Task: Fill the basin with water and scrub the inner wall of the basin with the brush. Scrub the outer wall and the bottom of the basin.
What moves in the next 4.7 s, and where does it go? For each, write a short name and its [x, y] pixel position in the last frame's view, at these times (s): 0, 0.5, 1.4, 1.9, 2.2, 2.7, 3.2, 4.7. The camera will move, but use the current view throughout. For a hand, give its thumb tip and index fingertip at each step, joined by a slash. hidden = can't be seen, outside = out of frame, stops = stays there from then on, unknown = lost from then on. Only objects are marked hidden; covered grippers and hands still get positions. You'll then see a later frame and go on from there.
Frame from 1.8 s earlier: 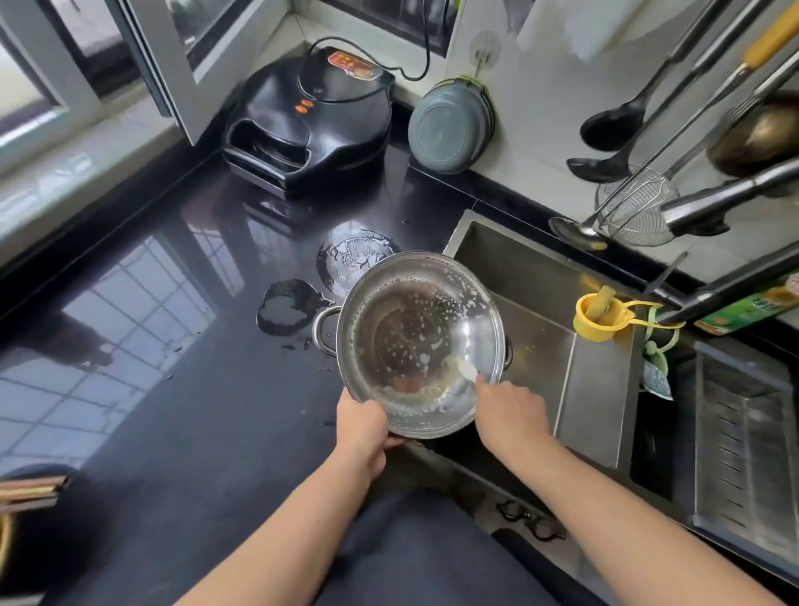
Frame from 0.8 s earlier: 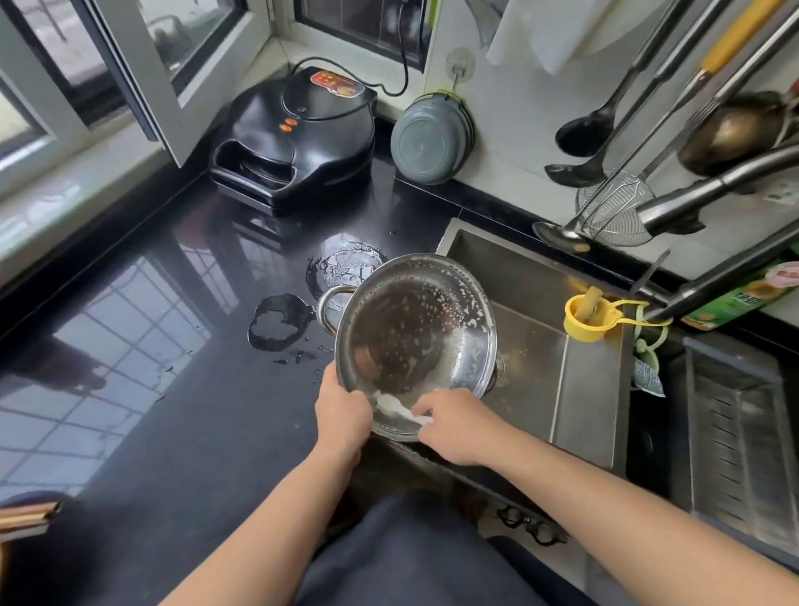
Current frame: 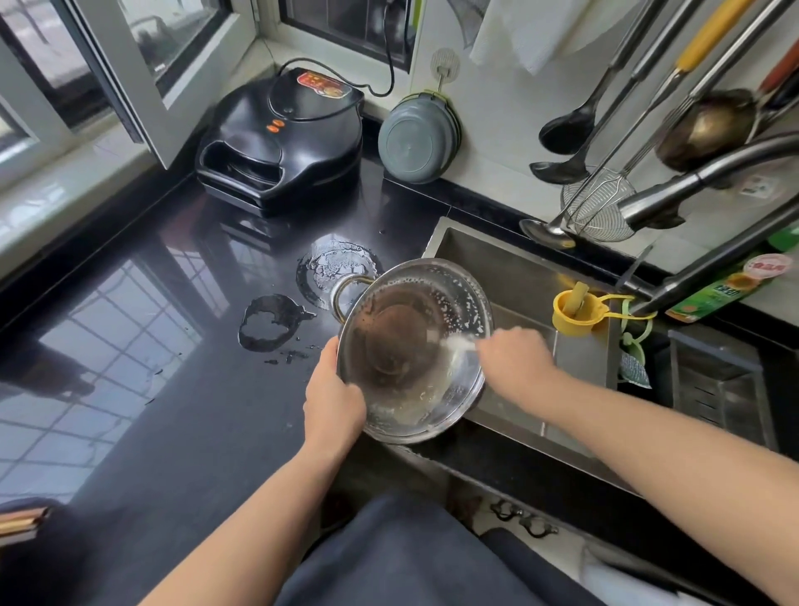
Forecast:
stainless steel basin with two handles: [415, 351] [410, 345] [412, 345] [410, 347] [409, 345] [403, 372] [406, 374] [416, 367]
small white scrub brush: [467, 344] [483, 336] [456, 428] [428, 434] [451, 383] [442, 401] [412, 407] [524, 376]
left hand: [346, 385]/[354, 331] [343, 386]/[347, 323] [352, 373]/[350, 323] [341, 392]/[343, 334] [363, 369]/[361, 341] [337, 388]/[354, 372] [340, 380]/[342, 380] [398, 468]/[408, 452]
right hand: [501, 348]/[489, 342] [518, 352]/[506, 341] [479, 448]/[459, 430] [458, 448]/[445, 438] [472, 404]/[462, 400] [465, 414]/[450, 410] [446, 413]/[420, 404] [538, 390]/[516, 368]

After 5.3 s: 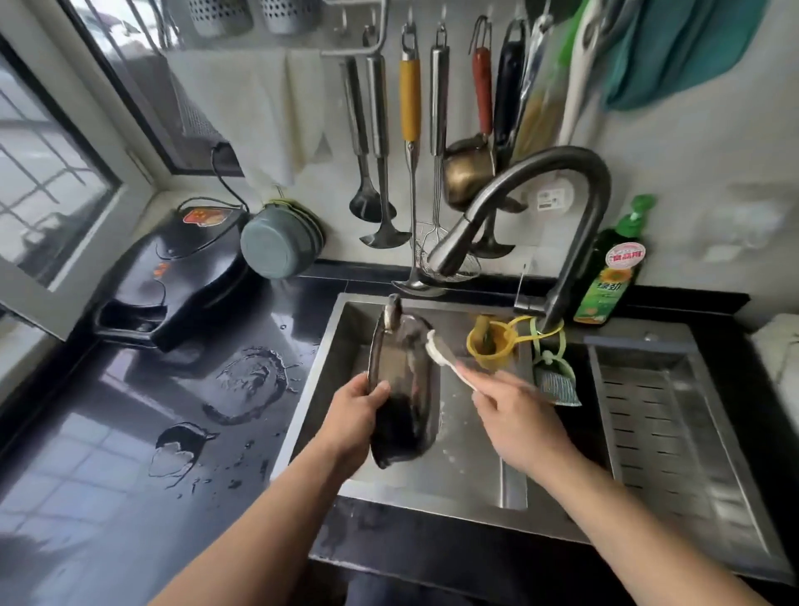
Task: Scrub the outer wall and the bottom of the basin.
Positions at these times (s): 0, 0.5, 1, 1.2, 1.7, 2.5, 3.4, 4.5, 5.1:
stainless steel basin with two handles: [401, 386] [412, 406] [390, 403] [382, 397] [373, 386] [388, 373] [398, 379] [402, 407] [389, 411]
small white scrub brush: [448, 359] [415, 380] [399, 397] [382, 404] [370, 401] [426, 398] [445, 376] [441, 354] [445, 365]
left hand: [388, 390]/[399, 385] [418, 431]/[424, 400] [400, 425]/[398, 389] [397, 422]/[390, 387] [358, 386]/[374, 374] [359, 385]/[374, 371] [359, 389]/[370, 382] [359, 363]/[344, 418] [335, 368]/[321, 423]
right hand: [482, 385]/[459, 351] [447, 390]/[422, 369] [429, 408]/[399, 383] [415, 416]/[384, 389] [404, 422]/[373, 394] [446, 428]/[429, 397] [464, 406]/[448, 372] [464, 366]/[442, 350] [470, 386]/[448, 363]

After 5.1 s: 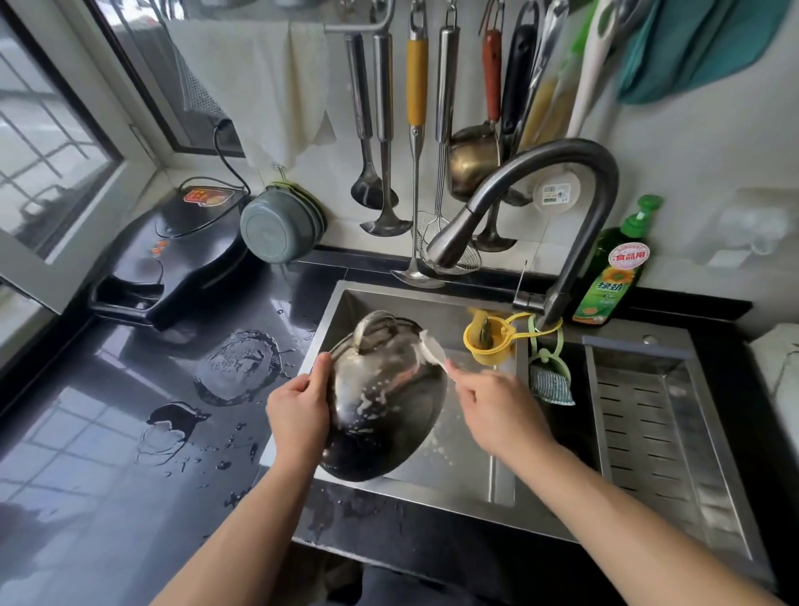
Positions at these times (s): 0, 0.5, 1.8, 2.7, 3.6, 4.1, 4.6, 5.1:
stainless steel basin with two handles: [381, 400] [385, 391] [381, 368] [383, 378] [414, 405] [405, 406] [400, 402] [395, 403]
small white scrub brush: [439, 356] [445, 337] [379, 372] [465, 425] [446, 362] [451, 378] [425, 352] [407, 352]
left hand: [328, 354]/[311, 409] [328, 344]/[321, 395] [305, 331]/[320, 361] [310, 351]/[327, 389] [398, 448]/[422, 421] [374, 423]/[383, 414] [376, 405]/[384, 408] [365, 413]/[372, 416]
right hand: [463, 379]/[443, 355] [465, 346]/[445, 333] [411, 402]/[389, 371] [456, 402]/[441, 400] [430, 386]/[433, 396] [460, 385]/[446, 397] [450, 378]/[439, 333] [441, 370]/[426, 329]

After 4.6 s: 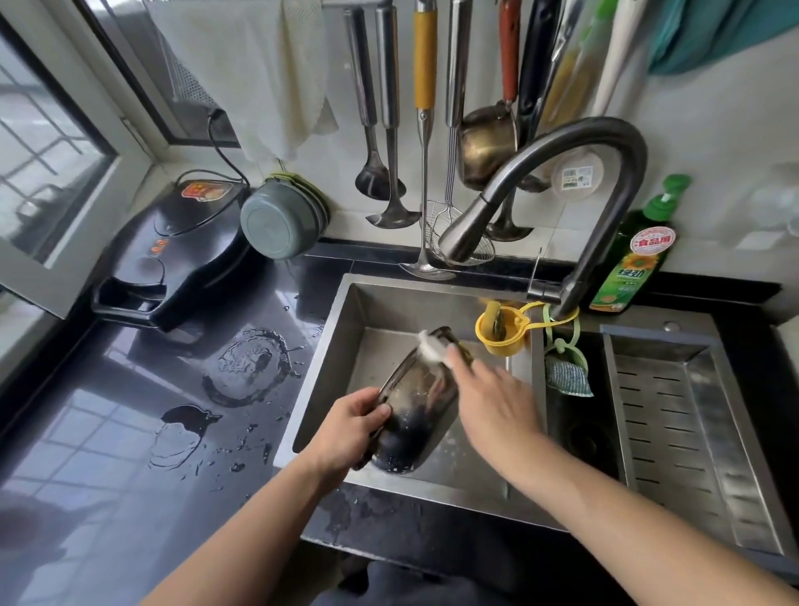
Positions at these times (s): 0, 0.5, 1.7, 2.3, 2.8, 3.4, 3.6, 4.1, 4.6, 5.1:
stainless steel basin with two handles: [415, 402] [409, 403] [402, 398] [384, 380] [399, 409] [410, 373] [418, 376] [406, 394] [401, 392] [403, 403]
small white scrub brush: [439, 351] [421, 352] [418, 344] [430, 328] [474, 368] [487, 417] [498, 416] [510, 422] [500, 410] [511, 417]
left hand: [390, 407]/[398, 410] [379, 416]/[386, 418] [357, 397]/[372, 391] [348, 393]/[358, 393] [339, 439]/[359, 430] [391, 427]/[397, 429] [434, 428]/[434, 430] [485, 368]/[463, 380] [465, 381]/[452, 402] [455, 380]/[455, 385]
right hand: [467, 378]/[454, 331] [458, 370]/[440, 327] [460, 365]/[433, 326] [470, 347]/[442, 309] [461, 381]/[448, 370] [475, 420]/[470, 417] [490, 426]/[485, 418] [507, 440]/[494, 426] [499, 425]/[485, 418] [507, 435]/[491, 427]

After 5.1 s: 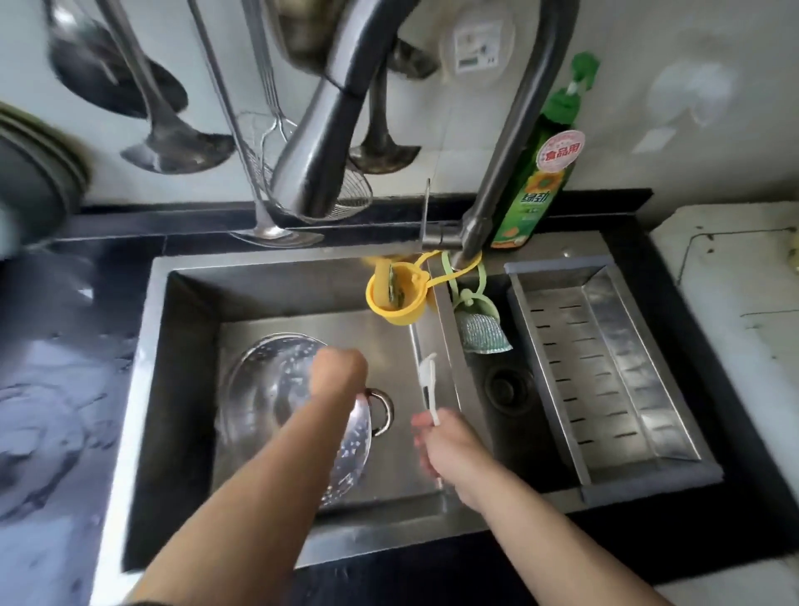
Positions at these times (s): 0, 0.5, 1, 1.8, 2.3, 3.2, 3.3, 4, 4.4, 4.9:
stainless steel basin with two handles: [292, 420] [323, 433] [290, 450] [257, 451] [264, 450] [247, 412] [254, 410] [239, 445] [223, 434] [248, 440]
small white scrub brush: [432, 405] [314, 432] [321, 334] [290, 344] [236, 415] [328, 349] [295, 365] [337, 374] [290, 476] [380, 389]
left hand: [354, 372]/[355, 375] [297, 442]/[305, 420] [238, 463]/[244, 471] [179, 477]/[198, 472] [181, 465]/[204, 469] [127, 441]/[153, 424] [127, 437]/[153, 426] [102, 484]/[101, 508] [86, 507]/[121, 469] [119, 524]/[135, 499]
right hand: [432, 430]/[411, 425] [359, 449]/[303, 411] [368, 367]/[313, 310] [342, 350]/[294, 315] [310, 422]/[229, 372] [375, 376]/[330, 323] [340, 400]/[291, 342] [383, 405]/[334, 345] [353, 492]/[293, 446] [379, 415]/[380, 374]

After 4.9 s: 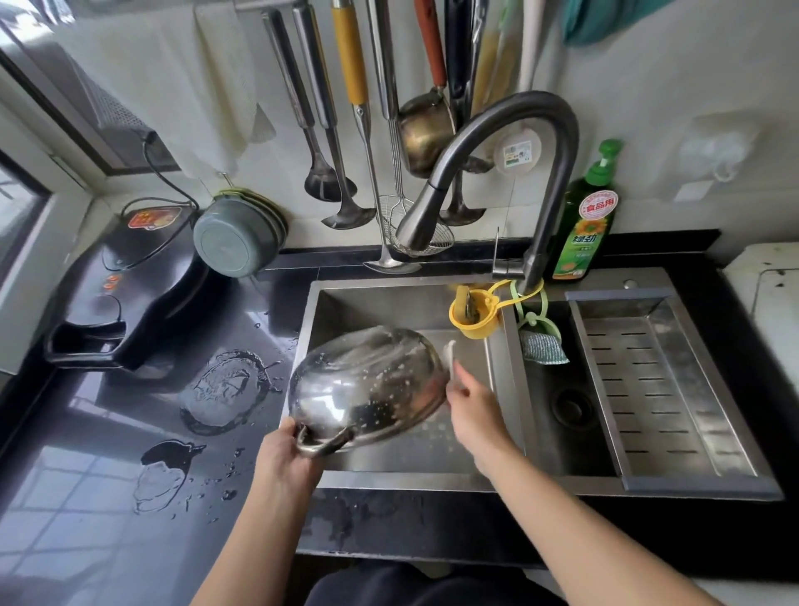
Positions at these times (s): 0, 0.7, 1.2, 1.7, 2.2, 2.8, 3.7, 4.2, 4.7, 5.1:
stainless steel basin with two handles: [367, 389] [363, 383] [386, 365] [385, 375] [366, 375] [379, 373] [377, 378] [364, 371] [376, 378] [374, 388]
small white scrub brush: [452, 365] [426, 372] [397, 362] [342, 328] [378, 328] [414, 388] [441, 412] [420, 352] [423, 332] [353, 339]
left hand: [299, 420]/[309, 406] [353, 384]/[359, 373] [369, 359]/[384, 345] [346, 342]/[373, 339] [351, 370]/[354, 348] [302, 379]/[303, 379] [291, 373]/[309, 372] [276, 372]/[289, 377] [295, 356]/[315, 372] [293, 348]/[313, 368]
right hand: [450, 379]/[453, 356] [436, 378]/[426, 386] [434, 390]/[399, 342] [380, 337]/[341, 307] [407, 351]/[379, 316] [459, 384]/[416, 375] [465, 403]/[419, 410] [450, 378]/[425, 336] [449, 358]/[420, 313] [389, 350]/[348, 317]

